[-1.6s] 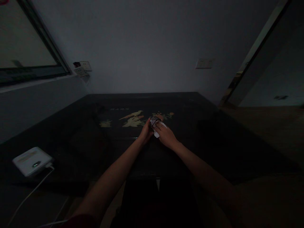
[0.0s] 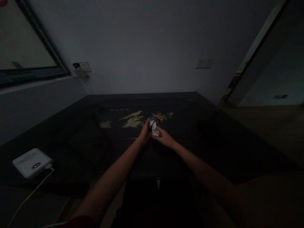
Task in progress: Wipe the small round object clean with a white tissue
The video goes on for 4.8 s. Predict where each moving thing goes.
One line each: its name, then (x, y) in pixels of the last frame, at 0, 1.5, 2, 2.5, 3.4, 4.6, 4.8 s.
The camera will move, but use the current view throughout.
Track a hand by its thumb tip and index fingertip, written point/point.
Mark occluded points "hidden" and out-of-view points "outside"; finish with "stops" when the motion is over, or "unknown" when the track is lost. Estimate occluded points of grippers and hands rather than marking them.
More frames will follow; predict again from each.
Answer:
white tissue: (155, 129) (156, 130) (155, 129) (158, 129) (161, 127) (157, 128) (155, 128)
left hand: (150, 119)/(156, 120) (150, 119)/(156, 121) (150, 118)/(156, 119) (150, 119)/(156, 119) (156, 122)/(158, 121) (151, 119)/(156, 120) (150, 119)/(156, 119)
right hand: (152, 136)/(150, 130) (153, 137)/(150, 131) (151, 136)/(150, 128) (160, 135)/(152, 129) (159, 126)/(155, 124) (160, 133)/(151, 127) (157, 134)/(150, 127)

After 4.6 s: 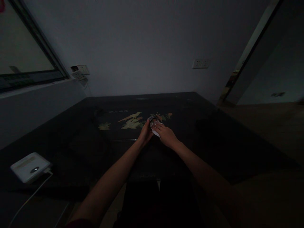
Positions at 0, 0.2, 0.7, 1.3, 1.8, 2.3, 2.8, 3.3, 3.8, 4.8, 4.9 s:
right hand: (159, 133)/(150, 128) (156, 134)/(149, 128) (150, 133)/(146, 126) (156, 132)/(151, 129) (155, 135)/(150, 128) (150, 136)/(148, 125) (157, 136)/(150, 130) (157, 132)/(152, 128) (152, 138)/(148, 129) (156, 136)/(151, 129) (157, 135)/(151, 128)

